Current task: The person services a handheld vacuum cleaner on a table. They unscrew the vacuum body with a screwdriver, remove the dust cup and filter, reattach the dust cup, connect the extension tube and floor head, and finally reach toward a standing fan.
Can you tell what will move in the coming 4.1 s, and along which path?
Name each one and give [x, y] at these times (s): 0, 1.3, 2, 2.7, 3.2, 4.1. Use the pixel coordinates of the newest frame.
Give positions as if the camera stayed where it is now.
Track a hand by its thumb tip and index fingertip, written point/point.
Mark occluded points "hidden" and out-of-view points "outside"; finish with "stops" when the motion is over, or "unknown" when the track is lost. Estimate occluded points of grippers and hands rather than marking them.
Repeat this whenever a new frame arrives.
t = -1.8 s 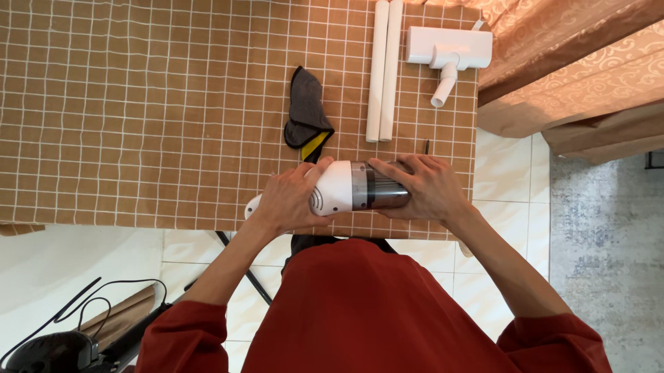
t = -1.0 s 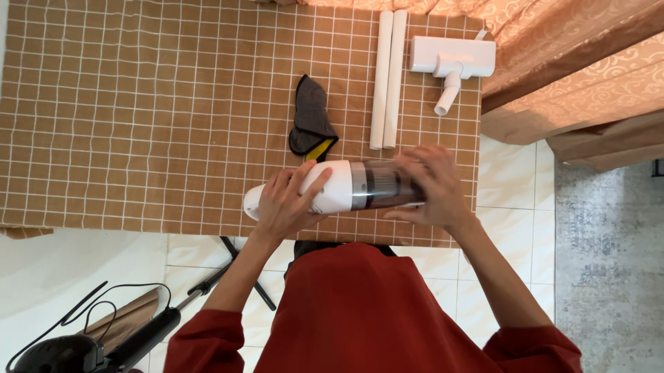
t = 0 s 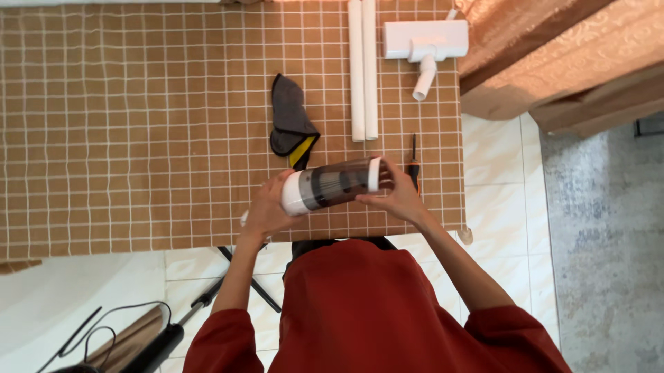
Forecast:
white handheld vacuum body with dust cup: [306, 191] [277, 193] [269, 190] [268, 186] [266, 185] [271, 186]
white extension tube: [357, 68] [353, 65] [434, 138] [415, 190] [425, 215] [427, 211]
left hand: [307, 216]/[293, 169] [306, 211]/[290, 167] [306, 203]/[308, 161] [304, 203]/[303, 163] [301, 202]/[306, 160] [306, 211]/[314, 166]
right hand: [359, 201]/[368, 157] [339, 125]/[360, 107] [438, 187]/[425, 169] [403, 203]/[418, 179] [362, 211]/[361, 177] [364, 210]/[363, 181]

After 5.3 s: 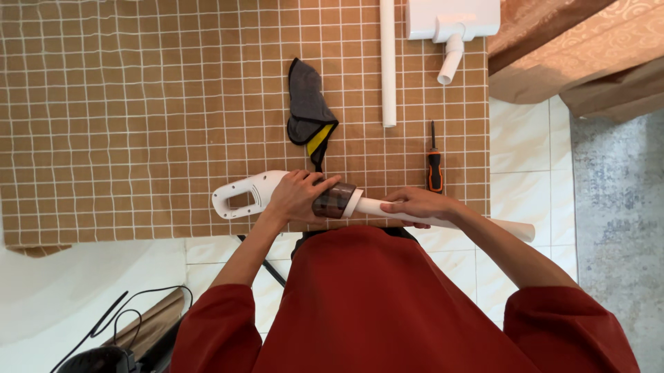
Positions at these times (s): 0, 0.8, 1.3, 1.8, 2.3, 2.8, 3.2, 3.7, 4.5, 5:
white handheld vacuum body with dust cup: [287, 194] [282, 182] [282, 185] [280, 189] [278, 184] [266, 177] [209, 169] [171, 146] [159, 133] [158, 132]
white extension tube: [444, 219] [443, 182] [440, 191] [434, 197] [432, 196] [415, 185] [349, 177] [307, 145] [300, 139] [302, 139]
white extension tube: [388, 56] [388, 56] [388, 56] [388, 56] [388, 56] [388, 56] [388, 56] [388, 56] [387, 46] [386, 76]
left hand: [325, 221]/[337, 175] [318, 205]/[325, 161] [329, 210]/[326, 167] [327, 215]/[323, 171] [326, 209]/[323, 166] [312, 201]/[312, 160] [257, 191]/[252, 152] [296, 170]/[289, 128] [293, 145]/[286, 127] [302, 149]/[294, 127]
right hand: [379, 204]/[381, 211] [399, 199]/[426, 182] [397, 205]/[428, 194] [392, 209]/[426, 203] [389, 207]/[419, 200] [386, 194]/[408, 174] [388, 192]/[396, 174] [356, 156]/[358, 135] [377, 116]/[397, 109] [379, 138]/[377, 133]

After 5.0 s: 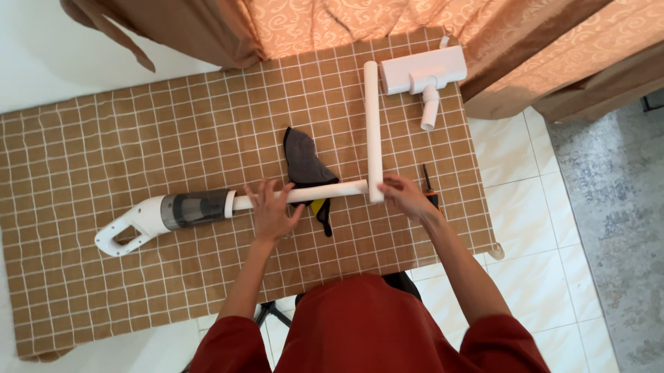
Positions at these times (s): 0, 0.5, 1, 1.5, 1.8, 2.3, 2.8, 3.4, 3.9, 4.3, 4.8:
white handheld vacuum body with dust cup: [163, 213] [161, 210] [156, 205] [156, 206] [154, 205] [152, 204] [151, 202] [148, 204] [148, 204] [149, 204] [148, 210]
white extension tube: [302, 194] [295, 191] [287, 199] [285, 200] [283, 203] [279, 206] [275, 206] stops
white extension tube: [373, 132] [464, 179] [453, 187] [452, 192] [456, 199] [456, 207] [460, 206] [462, 206] [463, 206] [452, 200] [431, 199]
left hand: [303, 203]/[292, 184] [357, 191]/[351, 171] [352, 201]/[344, 190] [357, 211]/[348, 190] [354, 221]/[345, 196] [345, 215]/[337, 209] [342, 216]/[339, 207] [343, 216]/[339, 211] [341, 221]/[338, 210] [336, 218]/[334, 206] [336, 215]/[324, 207]
right hand: [375, 182]/[372, 176] [405, 212]/[406, 192] [381, 199]/[389, 184] [374, 205]/[380, 188] [482, 199]/[451, 181] [468, 191]/[461, 205] [473, 194]/[458, 208] [432, 192]/[426, 206] [429, 198]/[425, 209] [450, 203]/[427, 184] [500, 204]/[488, 190]

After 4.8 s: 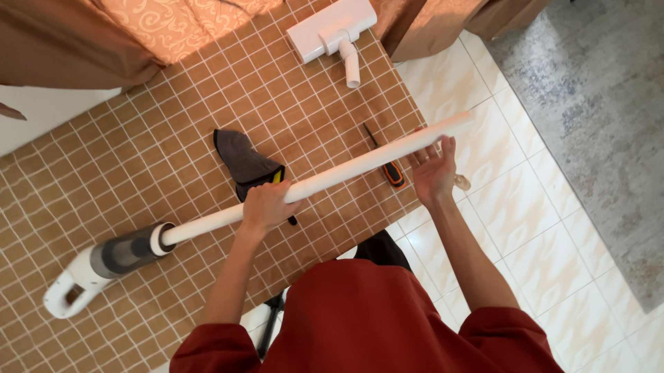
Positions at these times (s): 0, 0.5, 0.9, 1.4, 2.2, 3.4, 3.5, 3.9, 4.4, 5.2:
white handheld vacuum body with dust cup: [101, 261] [72, 269] [74, 275] [78, 267] [77, 270] [79, 264] [78, 263] [80, 264] stops
white extension tube: [233, 214] [210, 222] [202, 226] [197, 232] [195, 229] [198, 232] stops
white extension tube: [382, 155] [352, 169] [339, 169] [338, 185] [330, 177] [340, 188] stops
white vacuum floor head: [332, 30] [332, 30] [332, 30] [332, 30] [416, 89] [504, 140] [507, 142] [511, 125] [511, 127] [501, 124]
left hand: [300, 201]/[287, 197] [314, 206]/[294, 186] [378, 170]/[349, 164] [383, 188]/[349, 187] [371, 178]/[341, 176] [379, 192]/[349, 187] [378, 192]/[349, 187] [378, 190]/[348, 185] [379, 192]/[347, 188] [379, 195]/[350, 189]
right hand: [449, 139]/[436, 129] [400, 152]/[401, 143] [390, 161]/[385, 153] [350, 75]/[325, 69] [420, 111]/[415, 89] [444, 166]/[429, 139] [440, 171]/[428, 140] [445, 155]/[420, 145] [446, 157]/[422, 142] [435, 160]/[408, 150]

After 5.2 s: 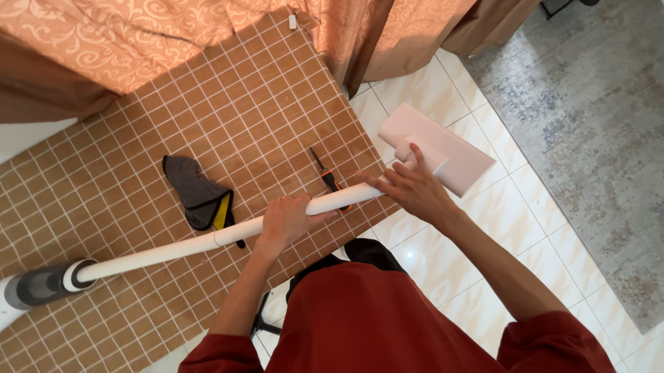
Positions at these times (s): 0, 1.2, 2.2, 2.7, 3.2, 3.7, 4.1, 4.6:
white handheld vacuum body with dust cup: [15, 293] [48, 277] [15, 295] [10, 296] [12, 291] [22, 287] [25, 291] outside
white extension tube: [147, 256] [150, 260] [143, 267] [140, 268] [154, 259] [161, 246] [171, 250] [181, 237]
white extension tube: [295, 212] [307, 216] [301, 228] [301, 229] [309, 221] [328, 195] [338, 201] [355, 188]
white vacuum floor head: [436, 149] [434, 163] [449, 171] [447, 171] [449, 164] [459, 141] [460, 149] [478, 144]
left hand: [334, 217]/[309, 211] [334, 223]/[308, 217] [320, 233]/[313, 229] [323, 236]/[318, 230] [267, 204]/[258, 204] [136, 247]/[155, 244] [117, 235]/[138, 242] [109, 228]/[124, 239]
right hand: [389, 182]/[358, 173] [414, 179]/[398, 177] [403, 189]/[404, 203] [404, 193]/[403, 206] [415, 180]/[416, 192] [434, 150]/[436, 163] [436, 158]/[437, 173] [438, 148]/[432, 152]

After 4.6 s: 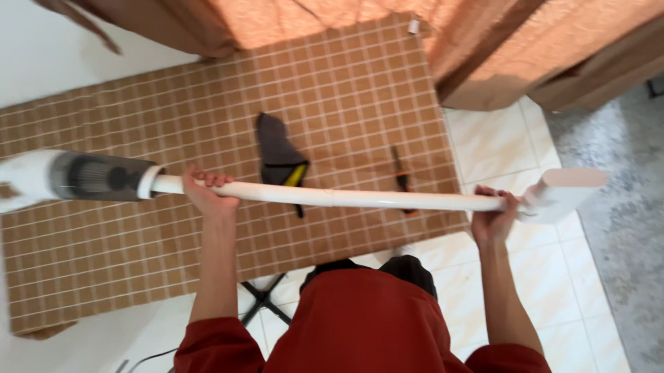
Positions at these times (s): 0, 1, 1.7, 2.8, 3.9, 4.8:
white handheld vacuum body with dust cup: [59, 174] [404, 57] [661, 251] [589, 272] [549, 208] [556, 84]
white extension tube: [244, 191] [490, 173] [545, 249] [537, 215] [506, 166] [499, 88]
white extension tube: [413, 200] [525, 214] hidden [515, 188] [489, 147] [480, 89]
white vacuum floor head: [560, 194] [566, 246] hidden [493, 167] [466, 131] [463, 99]
left hand: [190, 162]/[198, 175] [498, 152]/[490, 150] [572, 264]/[566, 256] [547, 239]/[516, 231] [512, 200]/[482, 191] [549, 117]/[512, 70]
right hand: [514, 186]/[505, 188] [573, 236]/[588, 224] outside [640, 299]/[651, 285] [565, 227]/[568, 228] [594, 100]/[594, 88]

